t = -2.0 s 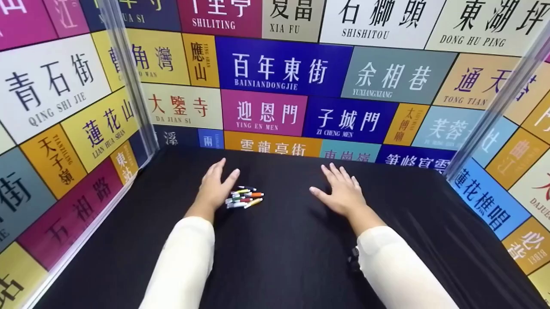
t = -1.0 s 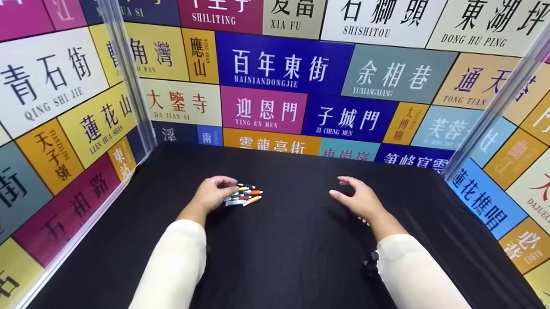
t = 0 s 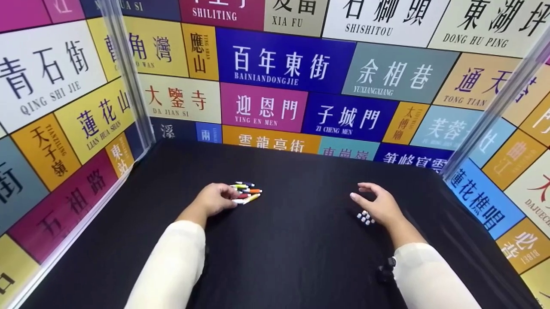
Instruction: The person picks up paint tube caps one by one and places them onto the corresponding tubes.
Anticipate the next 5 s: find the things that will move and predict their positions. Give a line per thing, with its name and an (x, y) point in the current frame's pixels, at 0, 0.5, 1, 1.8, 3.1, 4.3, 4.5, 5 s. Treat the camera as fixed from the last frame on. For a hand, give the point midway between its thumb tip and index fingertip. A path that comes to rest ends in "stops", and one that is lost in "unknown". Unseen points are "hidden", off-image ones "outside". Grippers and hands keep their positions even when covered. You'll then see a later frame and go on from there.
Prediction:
white paint tube: (238, 201) (239, 202) (237, 200) (237, 197) (235, 195) (246, 190) (252, 187) (267, 186)
small white cap: hidden hidden hidden hidden (374, 222) (369, 206) (366, 201) (355, 193)
left hand: (243, 198) (244, 199) (244, 197) (245, 196) (243, 193) (255, 186) (261, 185) (276, 183)
right hand: (360, 186) (374, 189) (377, 195) (377, 210) (378, 217) (373, 202) (370, 196) (359, 187)

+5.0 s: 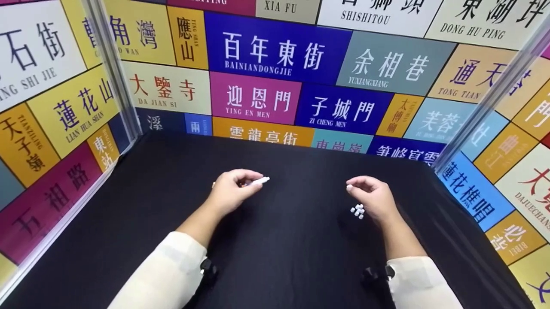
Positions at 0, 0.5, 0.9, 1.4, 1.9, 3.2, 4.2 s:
white paint tube: (259, 181) (270, 177) (280, 174) (284, 178) (284, 182) (301, 194) (301, 197)
small white cap: (349, 187) (338, 181) (335, 175) (330, 177) (330, 178) (323, 194) (318, 197)
left hand: (268, 178) (278, 174) (287, 171) (292, 174) (295, 177) (313, 190) (314, 195)
right hand: (353, 181) (342, 176) (339, 170) (334, 173) (334, 176) (327, 193) (322, 196)

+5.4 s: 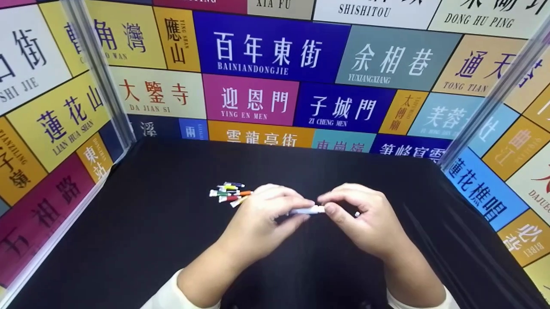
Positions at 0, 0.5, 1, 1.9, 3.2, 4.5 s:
white paint tube: (302, 210) (301, 205) (303, 208) (300, 206) (303, 208) (296, 224)
small white cap: (321, 209) (318, 204) (321, 206) (316, 204) (320, 207) (309, 224)
left hand: (316, 207) (314, 203) (316, 205) (315, 202) (316, 206) (294, 221)
right hand: (328, 201) (324, 209) (324, 204) (323, 209) (323, 204) (313, 221)

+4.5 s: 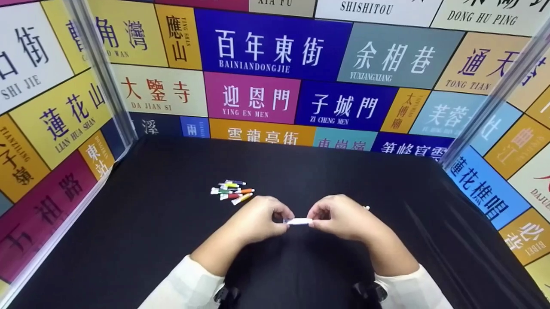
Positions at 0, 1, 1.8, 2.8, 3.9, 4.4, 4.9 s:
white paint tube: (297, 221) (292, 239) stops
small white cap: (310, 221) (303, 240) stops
small white cap: hidden hidden hidden (368, 207) (372, 201) (375, 201) (377, 196)
left hand: (295, 219) (290, 238) (290, 238) (260, 201) (230, 189) stops
right hand: (314, 219) (354, 188) (370, 198) (369, 203) (374, 195) (378, 194) (380, 190)

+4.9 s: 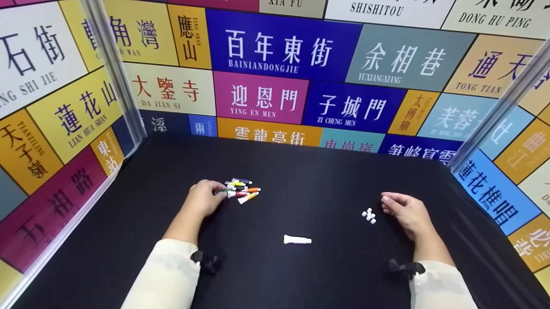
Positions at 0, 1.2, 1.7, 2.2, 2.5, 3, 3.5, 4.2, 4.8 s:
green paint tube: (224, 191) (231, 173) (241, 167) (248, 163) (253, 163) (265, 163) (279, 167) (291, 176) (305, 196)
small white cap: (383, 198) (388, 185) (386, 178) (384, 173) (384, 171) (383, 173) (385, 178) (385, 190) (393, 209)
left hand: (232, 187) (237, 171) (247, 165) (256, 162) (260, 161) (272, 160) (284, 163) (295, 172) (307, 192)
right hand: (387, 192) (390, 180) (389, 172) (387, 168) (388, 167) (387, 168) (391, 176) (389, 188) (397, 206)

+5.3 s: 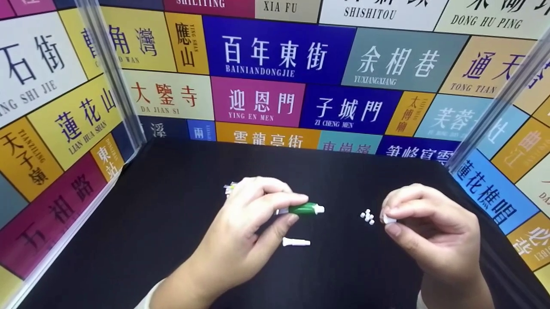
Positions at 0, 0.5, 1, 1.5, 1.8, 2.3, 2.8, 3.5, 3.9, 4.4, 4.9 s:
green paint tube: (302, 209) (309, 211) (317, 216) (321, 221) (323, 222) (323, 224) (324, 224) (322, 220) stops
small white cap: (388, 219) (376, 212) (361, 215) (350, 221) (345, 223) (343, 224) (341, 223) (341, 220) stops
left hand: (307, 205) (314, 207) (322, 212) (324, 215) (325, 217) (326, 218) (328, 219) (326, 215) stops
right hand: (391, 217) (380, 208) (365, 215) (354, 221) (350, 223) (347, 223) (347, 222) (347, 217) (345, 218) stops

